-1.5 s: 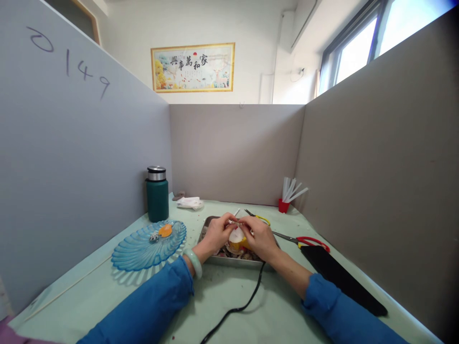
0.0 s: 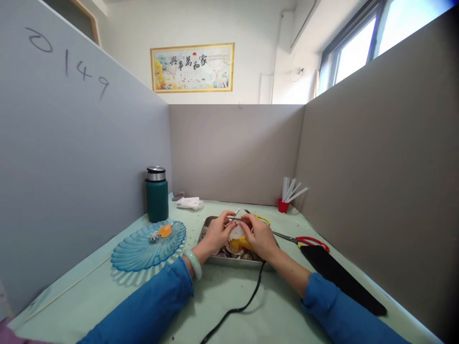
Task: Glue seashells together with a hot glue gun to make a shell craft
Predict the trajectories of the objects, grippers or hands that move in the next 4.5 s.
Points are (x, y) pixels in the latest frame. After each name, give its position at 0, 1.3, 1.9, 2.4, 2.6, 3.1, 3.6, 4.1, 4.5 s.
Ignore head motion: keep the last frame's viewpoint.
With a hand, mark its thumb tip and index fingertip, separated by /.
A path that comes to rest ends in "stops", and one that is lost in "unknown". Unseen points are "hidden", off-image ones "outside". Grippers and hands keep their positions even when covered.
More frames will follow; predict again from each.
white glued seashell piece: (236, 230) (235, 221) (191, 205) (167, 224) (176, 199) (161, 227) stops
yellow hot glue gun: (242, 243) (242, 243) (242, 243) (242, 243) (242, 243) (244, 239) (250, 226) (259, 220) (260, 218)
white seashell with red spot: hidden hidden (216, 231) (216, 231) (216, 231) (216, 231) (218, 230) (235, 238) hidden
left hand: (235, 223)/(236, 216) (233, 220)/(236, 219) (190, 199)/(190, 200) (166, 216)/(167, 218) (174, 205)/(175, 206) (218, 221)/(220, 221) (217, 226)/(220, 223) (234, 230)/(238, 229) (247, 249)/(249, 246)
right hand: (242, 223)/(242, 220) (247, 221)/(245, 224) (247, 220)/(244, 222) (248, 221)/(245, 224) (248, 222)/(245, 225) (245, 243)/(249, 235) (249, 227)/(248, 224) (253, 219)/(254, 224) (255, 216)/(255, 220)

